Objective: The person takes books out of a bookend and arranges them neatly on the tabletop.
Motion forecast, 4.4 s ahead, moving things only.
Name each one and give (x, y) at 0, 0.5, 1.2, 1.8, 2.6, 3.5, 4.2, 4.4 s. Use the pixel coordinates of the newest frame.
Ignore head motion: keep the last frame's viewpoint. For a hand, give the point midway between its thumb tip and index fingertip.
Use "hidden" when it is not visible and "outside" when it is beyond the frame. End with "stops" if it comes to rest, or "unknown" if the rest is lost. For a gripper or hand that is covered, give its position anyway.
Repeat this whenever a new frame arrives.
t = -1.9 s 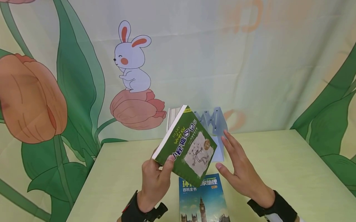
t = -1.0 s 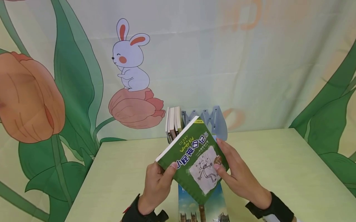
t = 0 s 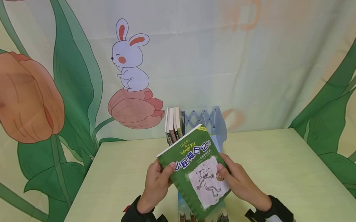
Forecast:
green Diary of a Wimpy Kid book: (196, 171) (199, 175) (201, 177) (204, 174) (206, 179) (206, 189) (204, 197) (204, 199)
left hand: (173, 153) (174, 153) (176, 153) (176, 155) (177, 157) (179, 167) (180, 174) (179, 175)
right hand: (207, 156) (209, 160) (211, 161) (213, 160) (212, 163) (212, 174) (211, 181) (211, 181)

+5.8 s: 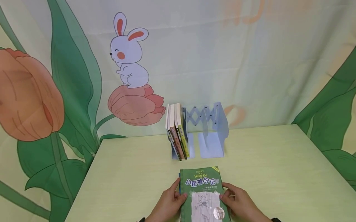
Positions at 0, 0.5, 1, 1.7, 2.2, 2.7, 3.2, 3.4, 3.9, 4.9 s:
left hand: (179, 176) (180, 177) (179, 179) (178, 179) (179, 178) (179, 176) (182, 174) (185, 173) (184, 169) (165, 143)
right hand: (211, 181) (211, 181) (211, 180) (210, 180) (210, 179) (210, 172) (209, 169) (207, 170) (206, 172) (205, 169)

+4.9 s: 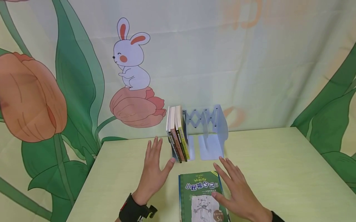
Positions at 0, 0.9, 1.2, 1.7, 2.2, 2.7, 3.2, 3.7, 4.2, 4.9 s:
left hand: (165, 144) (164, 133) (165, 131) (168, 131) (167, 133) (167, 131) (166, 130) (166, 132) (168, 134) (166, 130)
right hand: (205, 170) (202, 166) (203, 166) (204, 165) stops

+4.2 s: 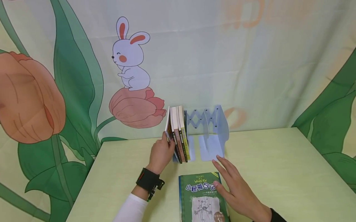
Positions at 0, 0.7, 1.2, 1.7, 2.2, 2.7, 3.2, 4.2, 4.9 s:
light blue cartoon book with red title banner: (169, 133) (168, 133) (167, 131) (166, 128) (165, 126) (164, 125) (162, 125) (159, 126) (156, 124)
left hand: (168, 135) (166, 130) (166, 131) (165, 131) (164, 129) (163, 128) (160, 128) (156, 133) (152, 134)
right hand: (206, 165) (206, 164) (206, 165) (206, 164) (206, 164) (206, 163) (204, 160) (199, 152) (198, 148)

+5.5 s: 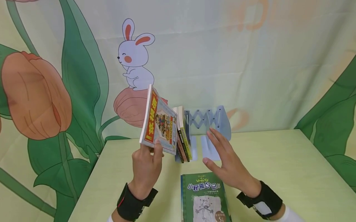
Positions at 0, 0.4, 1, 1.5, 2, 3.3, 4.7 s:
light blue cartoon book with red title banner: (160, 122) (164, 125) (176, 131) (184, 138) (187, 142) (193, 155) (201, 155)
left hand: (155, 134) (158, 138) (166, 141) (172, 145) (174, 147) (175, 148) (178, 146)
right hand: (199, 143) (201, 139) (203, 132) (204, 131) (202, 132) (203, 138) (213, 145)

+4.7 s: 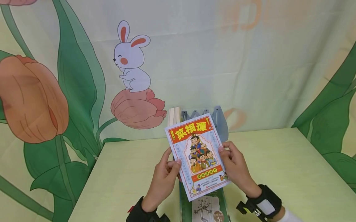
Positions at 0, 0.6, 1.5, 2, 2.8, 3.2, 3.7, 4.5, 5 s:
light blue cartoon book with red title banner: (198, 156) (201, 165) (204, 180) (205, 186) (206, 195) (205, 198) (205, 202) stops
left hand: (175, 148) (175, 150) (176, 161) (177, 167) (179, 175) (179, 178) stops
right hand: (210, 145) (211, 151) (213, 162) (212, 166) (212, 176) (211, 178) (211, 181) (211, 183) (213, 179)

